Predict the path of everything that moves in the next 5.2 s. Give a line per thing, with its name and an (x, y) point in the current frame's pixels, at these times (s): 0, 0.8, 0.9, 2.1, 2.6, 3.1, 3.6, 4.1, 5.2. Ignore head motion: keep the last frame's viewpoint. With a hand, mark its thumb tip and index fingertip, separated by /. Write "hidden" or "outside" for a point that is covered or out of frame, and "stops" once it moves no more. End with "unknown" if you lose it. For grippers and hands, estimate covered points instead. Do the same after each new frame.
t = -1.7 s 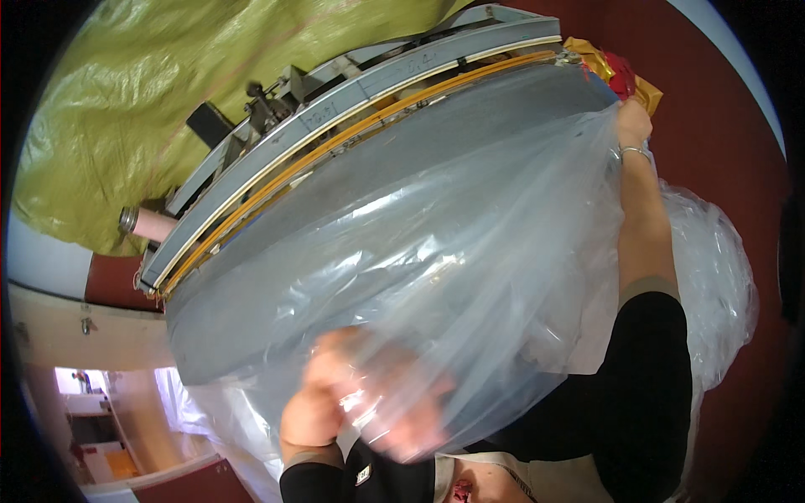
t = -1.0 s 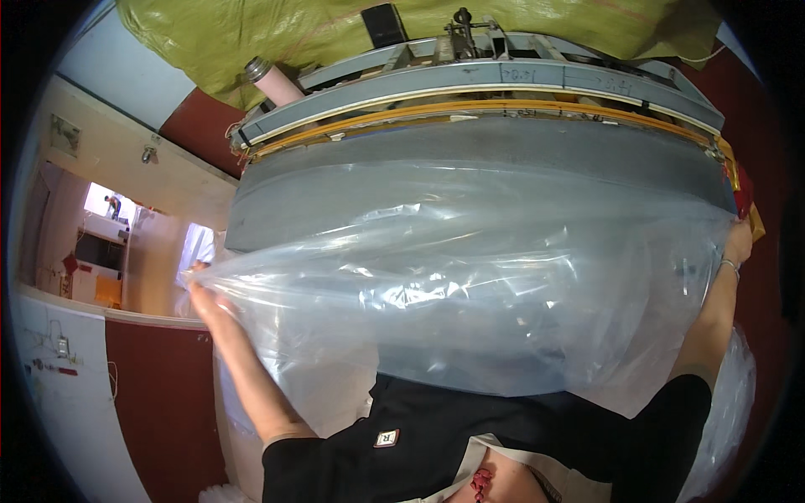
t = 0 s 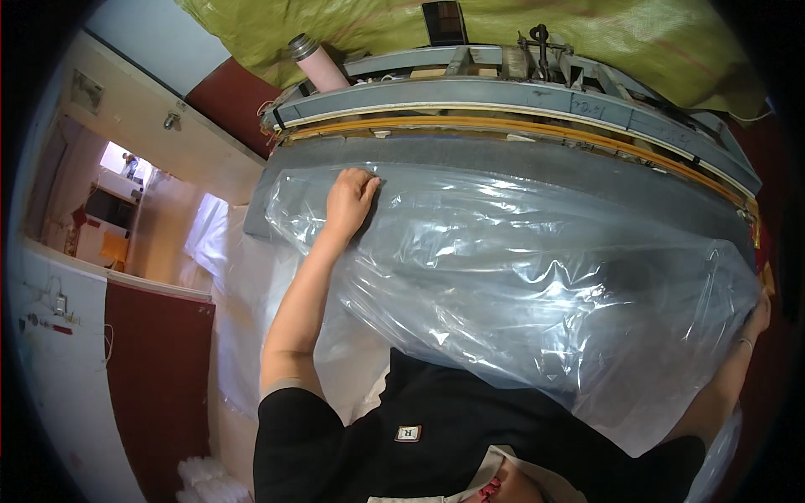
large clear plastic sheet: (516, 277) (536, 275) (546, 267) (532, 236) (470, 253) (493, 280) (523, 273) (510, 281) (523, 281)
left hand: (385, 184)/(378, 167) (335, 143)/(335, 147) (316, 135)/(317, 141) (303, 136)/(301, 138) (253, 183)/(248, 181) (352, 263)/(346, 251) (331, 231)/(345, 178) (339, 228)/(335, 215) (364, 158)/(361, 161)
right hand: (769, 296)/(765, 294) (775, 291)/(777, 298) (773, 277)/(774, 282) (742, 200)/(744, 200) (455, 149)/(467, 141) (703, 257)/(707, 265) (716, 267)/(718, 277) (719, 270)/(720, 279) (742, 252)/(740, 252)

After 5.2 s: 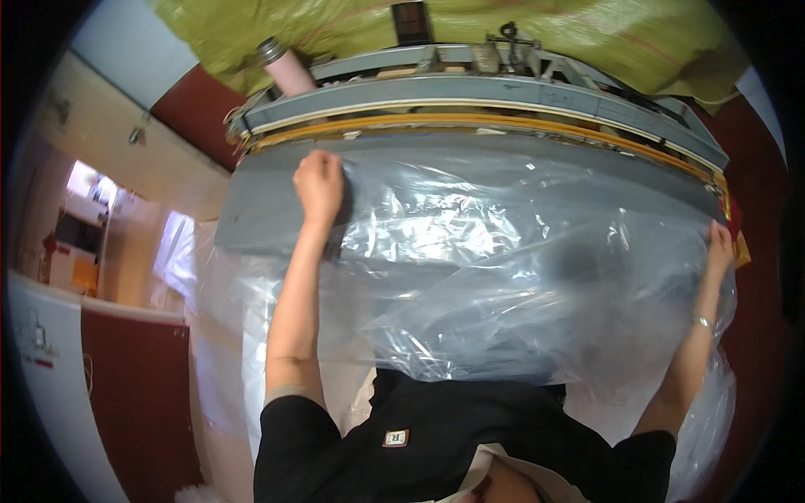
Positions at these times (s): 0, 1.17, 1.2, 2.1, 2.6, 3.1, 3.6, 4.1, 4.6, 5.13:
large clear plastic sheet: (503, 270) (511, 249) (510, 251) (490, 310) (477, 255) (535, 294) (492, 280) (469, 268) (484, 274) (483, 282)
left hand: (335, 160)/(332, 163) (323, 148)/(318, 152) (336, 149)/(331, 153) (446, 195)/(436, 186) (518, 349)/(533, 327) (415, 396)/(450, 332) (244, 243)/(251, 230) (195, 251)/(199, 238) (281, 224)/(289, 204) (352, 172)/(350, 173)
right hand: (713, 223)/(711, 224) (689, 192)/(691, 197) (700, 207)/(701, 212) (468, 189)/(461, 186) (631, 148)/(622, 144) (713, 216)/(713, 221) (710, 219)/(710, 222) (713, 221)/(712, 226) (723, 239)/(723, 242) (725, 245)/(727, 246)

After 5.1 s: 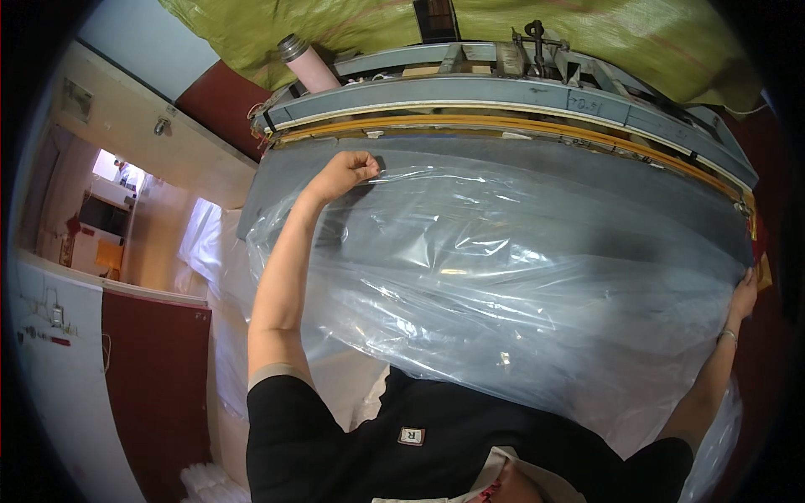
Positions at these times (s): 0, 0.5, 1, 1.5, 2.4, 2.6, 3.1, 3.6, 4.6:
large clear plastic sheet: (503, 289) (509, 290) (534, 261) (529, 246) (465, 262) (458, 283) (488, 281) (479, 277) (518, 283)
left hand: (376, 170)/(375, 172) (388, 157)/(391, 151) (322, 136)/(322, 140) (317, 129)/(315, 134) (257, 187)/(254, 185) (264, 225)/(272, 224) (336, 296)/(347, 285) (266, 218)/(267, 198) (377, 163)/(375, 161)
right hand: (749, 269)/(751, 270) (764, 306)/(761, 300) (746, 221)/(744, 222) (724, 187)/(727, 195) (567, 167)/(576, 170) (641, 209)/(649, 216) (696, 252)/(701, 261) (722, 266)/(724, 272) (728, 298)/(729, 308)

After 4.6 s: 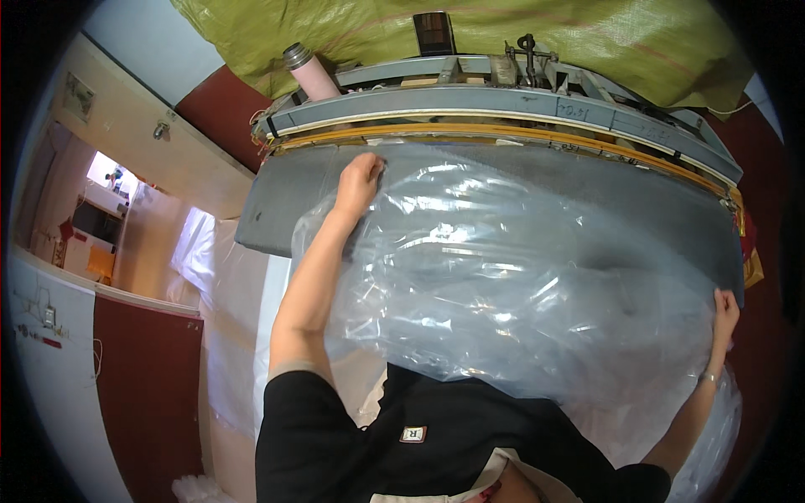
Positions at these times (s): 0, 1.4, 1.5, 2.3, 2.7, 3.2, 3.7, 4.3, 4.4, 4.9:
large clear plastic sheet: (516, 283) (523, 249) (520, 249) (513, 269) (511, 295) (478, 268) (498, 229) (537, 261) (553, 269) (599, 295)
left hand: (380, 167)/(378, 165) (335, 133)/(335, 139) (335, 132)/(333, 138) (352, 179)/(353, 178) (407, 207)/(411, 164) (367, 248)/(357, 207) (231, 184)/(228, 182) (301, 192)/(290, 179) (283, 181)/(273, 174) (567, 355)/(565, 348)
right hand: (721, 294)/(722, 303) (699, 179)/(699, 186) (702, 182)/(703, 187) (706, 330)/(709, 341) (669, 225)/(671, 222) (589, 97)/(578, 93) (722, 201)/(721, 200) (737, 242)/(737, 241) (742, 232)/(742, 232) (756, 217)/(757, 221)

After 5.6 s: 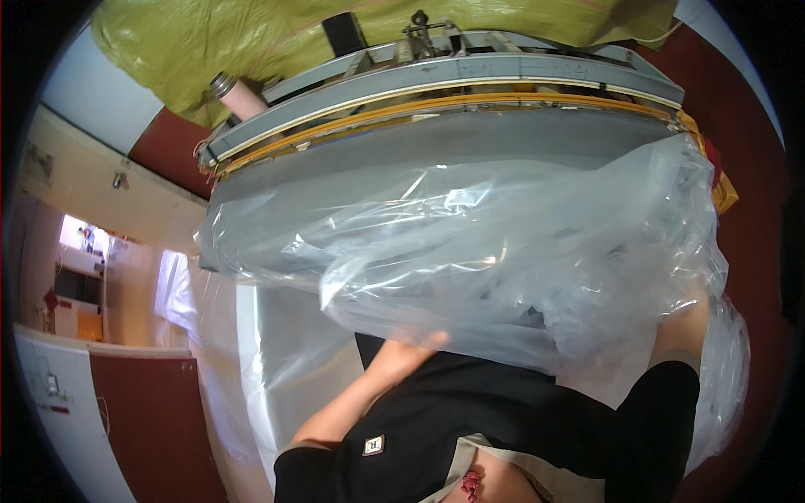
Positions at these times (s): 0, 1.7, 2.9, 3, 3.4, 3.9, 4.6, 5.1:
large clear plastic sheet: (503, 258) (498, 250) (492, 213) (479, 206) (477, 198) (474, 192) (416, 217) (427, 232)
left hand: (435, 342)/(427, 312) (344, 194)/(339, 187) (276, 160)/(274, 166) (271, 158)/(271, 165) (268, 150)/(269, 157) (262, 156)/(260, 158) (229, 210)/(224, 210) (268, 289)/(273, 287)
right hand: (691, 109)/(692, 111) (756, 217)/(751, 209) (669, 136)/(670, 148) (660, 124)/(661, 134) (648, 109)/(650, 115) (668, 120)/(671, 123) (491, 134)/(500, 132) (639, 190)/(648, 196)

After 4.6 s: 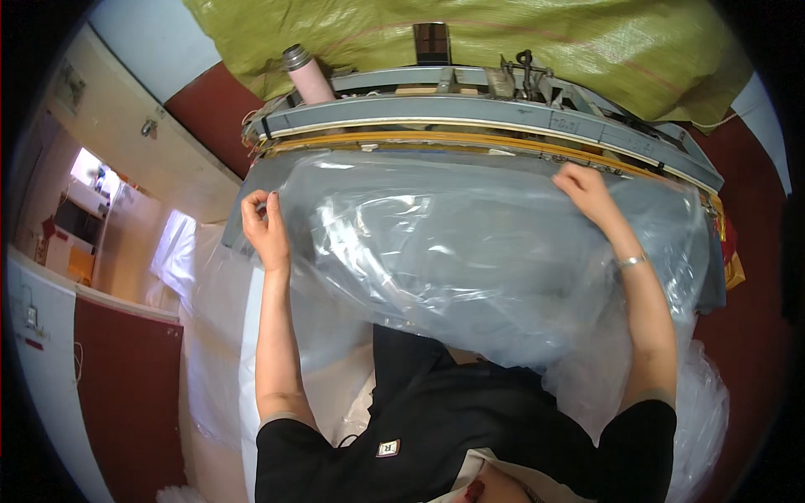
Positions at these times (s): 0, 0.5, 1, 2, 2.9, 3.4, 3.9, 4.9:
large clear plastic sheet: (478, 251) (481, 267) (475, 243) (537, 314) (561, 339) (569, 345) (534, 257) (521, 250)
left hand: (273, 196)/(266, 194) (299, 289)/(302, 288) (224, 177)/(203, 155) (447, 269)/(435, 222) (506, 299)/(511, 242) (502, 203)/(501, 197) (331, 142)/(329, 149) (343, 177)/(338, 174)
right hand: (557, 185)/(565, 185) (666, 260)/(672, 267) (665, 261)/(671, 268) (681, 372)/(686, 377) (672, 409)/(674, 414) (701, 393)/(699, 398) (689, 205)/(689, 211) (686, 194)/(686, 196)

